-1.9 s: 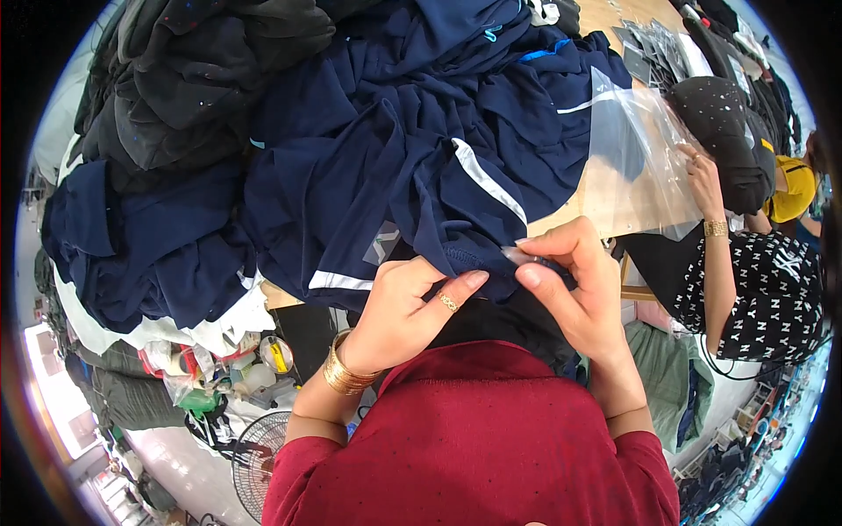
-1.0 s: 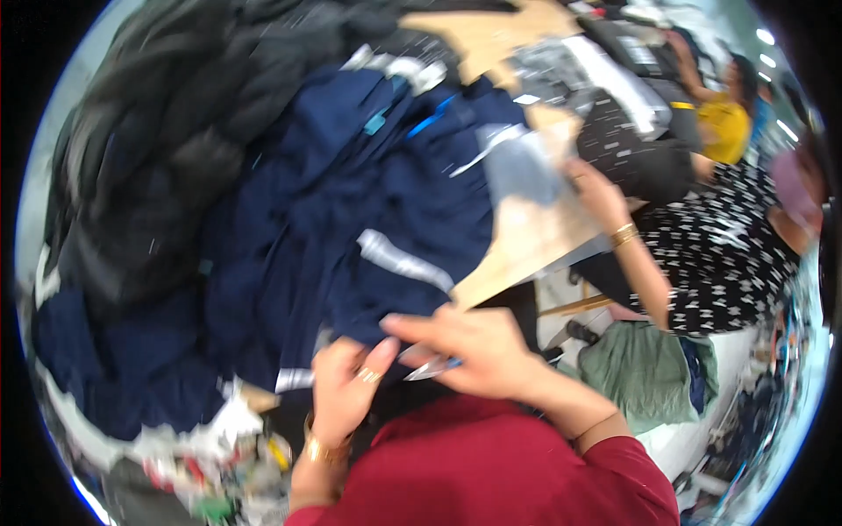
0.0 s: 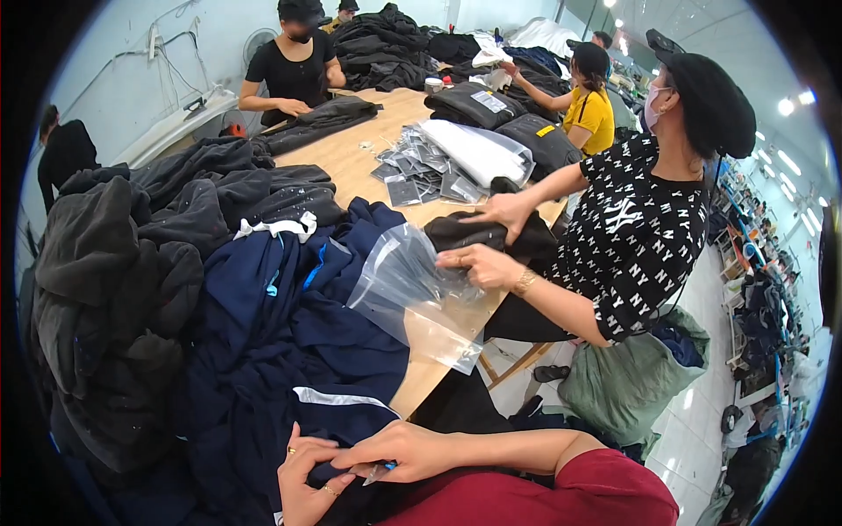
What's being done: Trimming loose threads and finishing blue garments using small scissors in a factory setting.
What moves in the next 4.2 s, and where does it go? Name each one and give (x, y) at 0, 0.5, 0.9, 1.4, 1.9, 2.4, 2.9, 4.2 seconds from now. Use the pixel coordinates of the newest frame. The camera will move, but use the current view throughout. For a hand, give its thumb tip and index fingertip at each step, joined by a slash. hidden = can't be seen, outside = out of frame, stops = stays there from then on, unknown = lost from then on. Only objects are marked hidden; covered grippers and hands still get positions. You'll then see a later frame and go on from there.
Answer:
navy pants with white stripes: (303, 401) (280, 416) (287, 433) (272, 444) (281, 456) (262, 484) (257, 449) (287, 419)
blue-handled thread snips: (380, 471) (368, 424) (398, 409) (426, 369) (437, 381) (391, 415) (445, 220) (424, 360)
left hand: (351, 469)/(335, 454) (253, 472)/(251, 476) (188, 504)/(181, 479) (235, 511)/(232, 501) outside outside unknown
right hand: (370, 474)/(339, 464) (359, 436)/(356, 419) (381, 439)/(381, 424) (407, 388)/(397, 375) (430, 405)/(415, 399) (379, 441)/(357, 416) (406, 230)/(389, 226) (405, 369)/(396, 356)

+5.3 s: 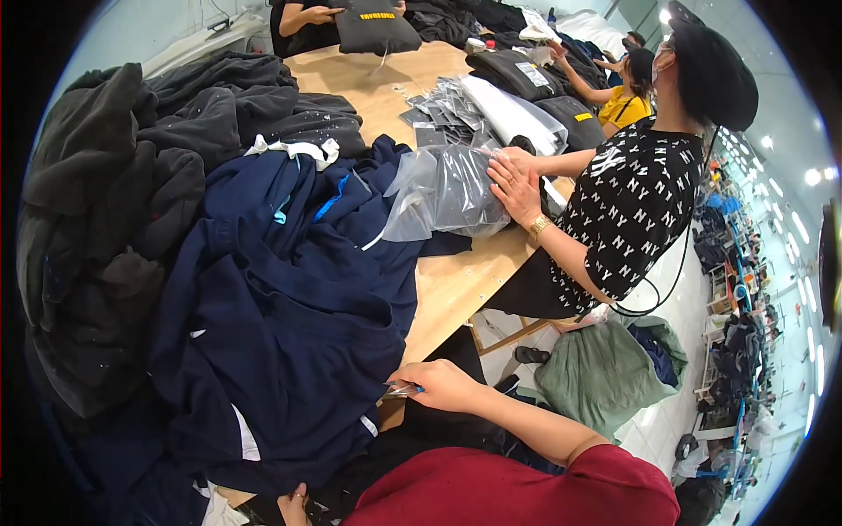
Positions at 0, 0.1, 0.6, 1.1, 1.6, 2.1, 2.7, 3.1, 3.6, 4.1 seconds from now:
navy pants with white stripes: (289, 348) (284, 351) (292, 343) (290, 323) (291, 327) (287, 315) (282, 325) (282, 320) (275, 315) (284, 294)
blue-handled thread snips: (405, 389) (400, 392) (324, 428) (298, 394) (295, 404) (289, 395) (349, 332) (358, 337) (331, 356) (341, 355)
left hand: (304, 486)/(308, 494) (313, 490)/(315, 494) (276, 408)/(289, 422) (275, 407)/(282, 406) (261, 424)/(256, 407) (243, 421)/(236, 411) (193, 418)/(187, 405) (186, 411)/(188, 404) (203, 394)/(203, 389) (207, 386)/(208, 378)
right hand: (410, 392)/(393, 379) (402, 393)/(387, 382) (317, 444)/(307, 416) (296, 400)/(297, 391) (294, 413)/(301, 407) (297, 403)/(297, 397) (350, 347)/(342, 337) (350, 354)/(344, 345) (327, 370)/(329, 361) (336, 371)/(334, 362)

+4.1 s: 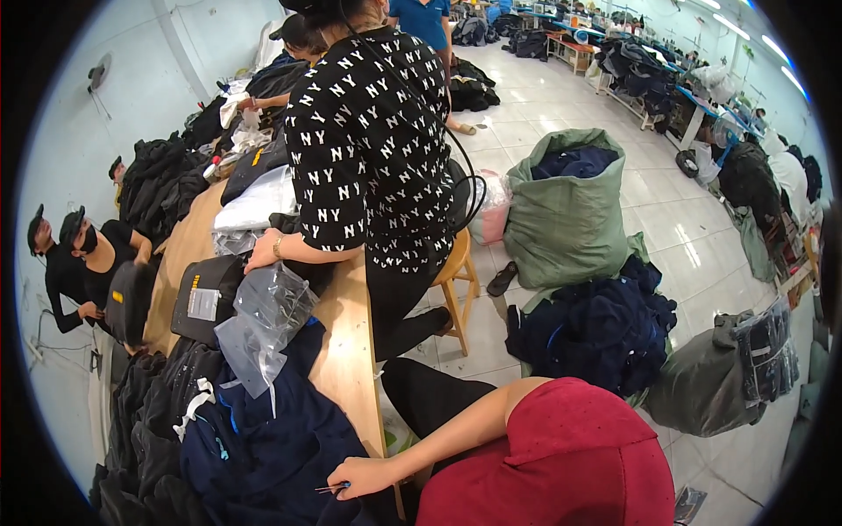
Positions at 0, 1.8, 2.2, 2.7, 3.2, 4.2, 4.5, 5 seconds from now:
navy pants with white stripes: (283, 487) outside outside outside (292, 523) outside stops
blue-handled thread snips: (335, 488) (304, 460) (305, 451) (329, 487) (329, 481) (327, 480) (330, 486) (329, 487)
left hand: outside outside outside (329, 521)/(345, 494) outside/(337, 525) outside outside outside/(341, 523)
right hand: (342, 500)/(339, 494) (308, 483)/(307, 477) (302, 466)/(300, 461) (328, 503)/(327, 498) (321, 497)/(321, 491) (317, 489)/(317, 485) (327, 499)/(328, 494) (328, 504)/(327, 498)

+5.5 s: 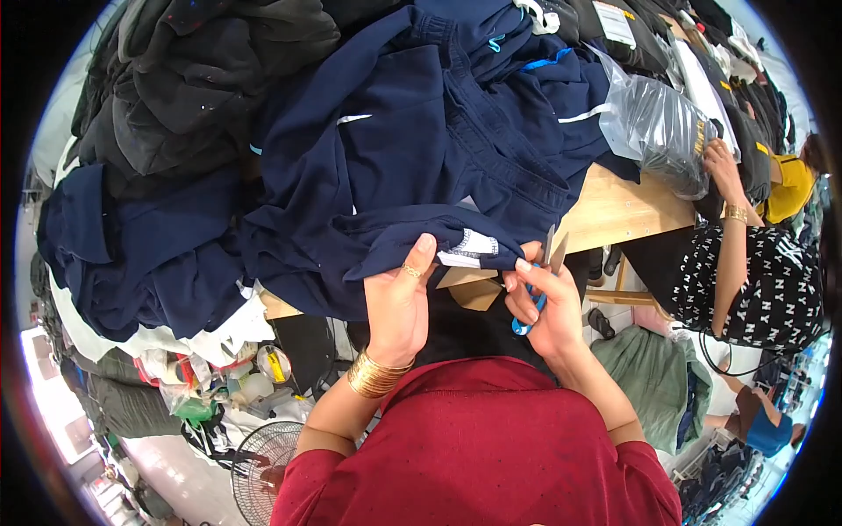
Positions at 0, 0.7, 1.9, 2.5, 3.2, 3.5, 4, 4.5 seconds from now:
navy pants with white stripes: (401, 184) (449, 167) (480, 144) (470, 148) (484, 151) (479, 150) (487, 149) (486, 148)
blue-handled thread snips: (543, 274) (489, 241) (465, 232) (466, 236) (455, 246) stops
left hand: (422, 240)/(432, 228) (425, 234)/(433, 235) (418, 246)/(431, 215) (394, 233)/(409, 215) (381, 203)/(413, 215) (411, 219)/(423, 232) (416, 222)/(425, 231) (407, 220)/(418, 225)
right hand: (525, 262)/(522, 260) (484, 250)/(493, 240) (462, 251)/(477, 239) (456, 256)/(467, 239) (450, 261)/(462, 252) (455, 263)/(461, 248) (460, 264)/(463, 248) (452, 265)/(459, 246)

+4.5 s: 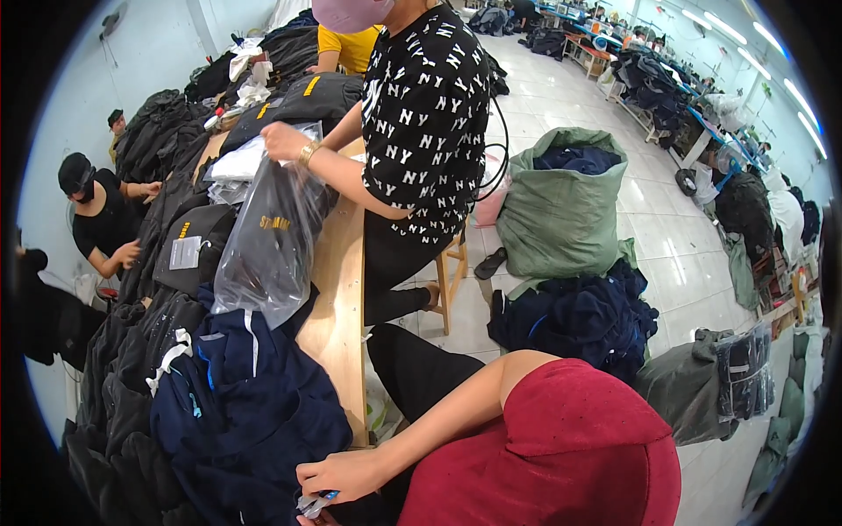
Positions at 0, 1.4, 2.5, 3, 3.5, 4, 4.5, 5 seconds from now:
navy pants with white stripes: (257, 463) (264, 483) (271, 501) (270, 496) stops
blue-handled thread snips: (320, 498) (325, 493) (352, 486) stops
left hand: (299, 520)/(309, 510) outside/(295, 519) (333, 507)/(326, 498) (344, 497)/(334, 493) (349, 493)/(338, 488) (354, 491)/(346, 489) stops
right hand: (330, 505)/(318, 498) (330, 491)/(314, 492) (350, 485)/(313, 491) (341, 482)/(326, 486) (348, 483)/(329, 485) (352, 487)/(335, 482) (348, 487)/(331, 486) (354, 488)/(335, 490)

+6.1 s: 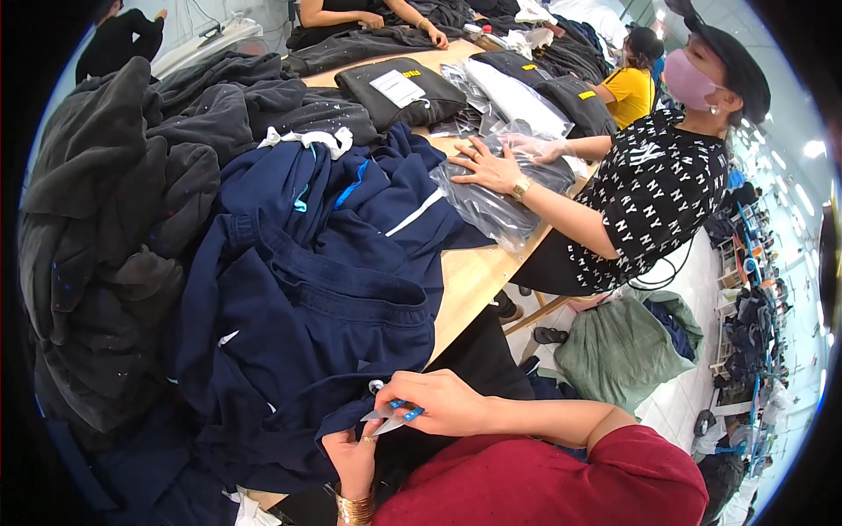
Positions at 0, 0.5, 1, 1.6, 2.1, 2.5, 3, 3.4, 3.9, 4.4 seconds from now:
navy pants with white stripes: (296, 348) (295, 350) (296, 351) (296, 352) (298, 350) (300, 352) (280, 370) stops
blue-handled thread snips: (396, 413) (395, 415) (395, 414) (389, 414) (391, 413) (389, 420) (422, 377) (414, 401) stops
right hand: (399, 412)/(385, 404) (399, 414)/(385, 405) (398, 415)/(387, 403) (390, 419)/(382, 407) (395, 418)/(385, 404) (392, 421)/(380, 407) (415, 398)/(402, 367) (403, 418)/(404, 389) (403, 414)/(406, 391) (400, 415)/(410, 393)

